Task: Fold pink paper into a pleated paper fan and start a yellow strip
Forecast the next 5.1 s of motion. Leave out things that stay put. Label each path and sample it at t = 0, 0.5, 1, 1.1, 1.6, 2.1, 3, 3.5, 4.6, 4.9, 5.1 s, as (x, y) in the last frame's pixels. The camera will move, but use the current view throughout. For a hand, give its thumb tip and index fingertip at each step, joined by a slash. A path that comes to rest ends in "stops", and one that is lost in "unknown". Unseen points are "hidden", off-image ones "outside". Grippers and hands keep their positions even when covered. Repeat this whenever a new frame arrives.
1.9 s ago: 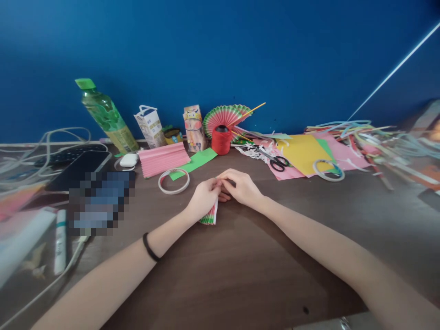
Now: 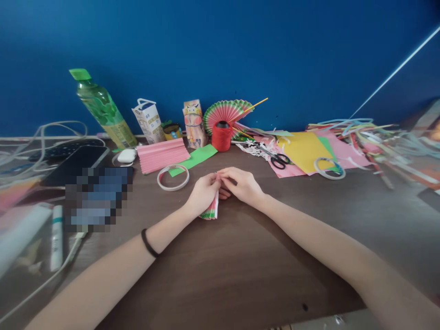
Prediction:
small pink pleated paper fan with green edge: (212, 208) (212, 208) (212, 207) (212, 207) (211, 202) (212, 190) (214, 185) (212, 186) (189, 164) stops
left hand: (224, 178)/(229, 181) (225, 178)/(229, 181) (224, 176)/(228, 182) (224, 176)/(228, 181) (221, 175)/(226, 181) (218, 175)/(223, 179) (217, 187)/(213, 196) (207, 185)/(206, 192) (214, 180)/(210, 185) stops
right hand: (223, 178)/(218, 182) (223, 178)/(220, 181) (225, 174)/(222, 177) (224, 174)/(222, 177) (225, 176)/(221, 178) (229, 170)/(228, 162) (224, 185)/(217, 181) (222, 190)/(220, 189) (217, 186)/(221, 188) stops

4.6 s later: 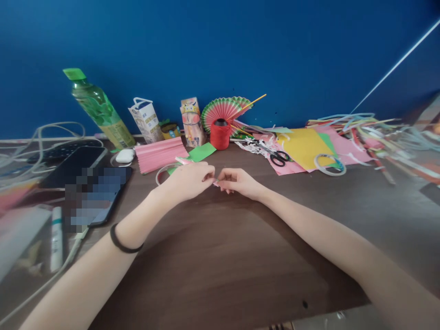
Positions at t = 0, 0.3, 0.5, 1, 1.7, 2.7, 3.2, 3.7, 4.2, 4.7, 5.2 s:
small pink pleated paper fan with green edge: (187, 163) (187, 161) (188, 160) (190, 160) (193, 160) (195, 160) (196, 159) stops

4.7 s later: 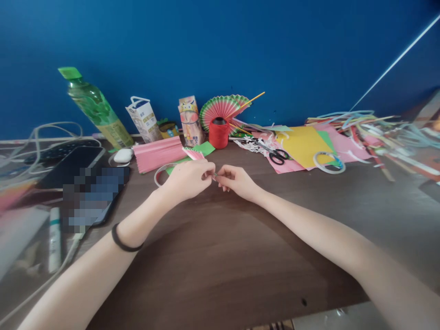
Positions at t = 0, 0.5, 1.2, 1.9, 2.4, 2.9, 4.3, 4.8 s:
small pink pleated paper fan with green edge: (195, 156) (196, 156) (198, 156) (197, 156) (199, 157) (204, 155) (199, 136) (199, 138)
left hand: (208, 177)/(210, 179) (208, 177)/(210, 179) (208, 178)/(209, 180) (208, 176)/(210, 180) (204, 171)/(204, 173) (160, 146)/(159, 149) (234, 149)/(242, 147) (226, 151)/(231, 148)
right hand: (212, 180)/(218, 181) (212, 180)/(219, 182) (213, 180)/(218, 183) (213, 179)/(217, 181) (215, 177)/(218, 179) (216, 171)/(220, 175) (226, 166)/(221, 168) (225, 165)/(220, 166)

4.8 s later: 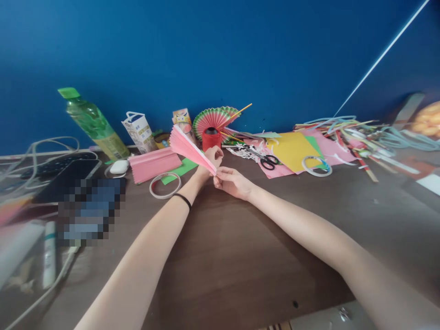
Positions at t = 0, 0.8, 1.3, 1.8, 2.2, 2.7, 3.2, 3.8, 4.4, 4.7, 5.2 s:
small pink pleated paper fan with green edge: (192, 149) (203, 150) (201, 149) (200, 147) (197, 150) (196, 150) (198, 154) (197, 153) (210, 156) (206, 160) (202, 163)
left hand: (219, 160)/(224, 156) (213, 172)/(221, 165) (211, 170)/(214, 169) (215, 173)/(215, 170) (214, 173)/(214, 170) (206, 167)/(209, 169) (205, 172)/(207, 174) (203, 167)/(203, 170) (214, 174)/(215, 177) (214, 177)/(215, 181) (213, 180)/(215, 183)
right hand: (217, 174)/(213, 175) (214, 171)/(216, 173) (211, 175)/(211, 176) (212, 177)/(212, 178) (212, 176)/(211, 178) (210, 177)/(212, 178) (209, 183)/(209, 184) (211, 182)/(210, 182) (217, 172)/(211, 168) (216, 174)/(210, 174) (215, 175)/(209, 176)

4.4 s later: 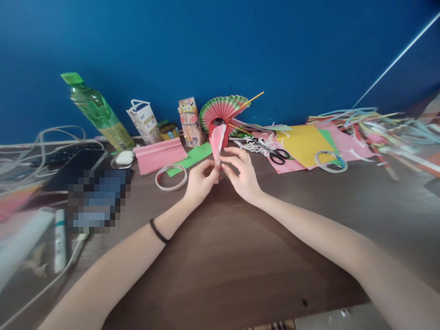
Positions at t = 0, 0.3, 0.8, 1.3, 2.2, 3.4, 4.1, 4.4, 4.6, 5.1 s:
small pink pleated paper fan with green edge: (217, 147) (213, 152) (209, 155) (209, 156) stops
left hand: (222, 167)/(222, 170) (221, 170)/(222, 174) (219, 172)/(222, 176) (219, 172)/(222, 176) stops
right hand: (225, 165)/(218, 160) (223, 166)/(218, 166) (223, 167)/(216, 168) stops

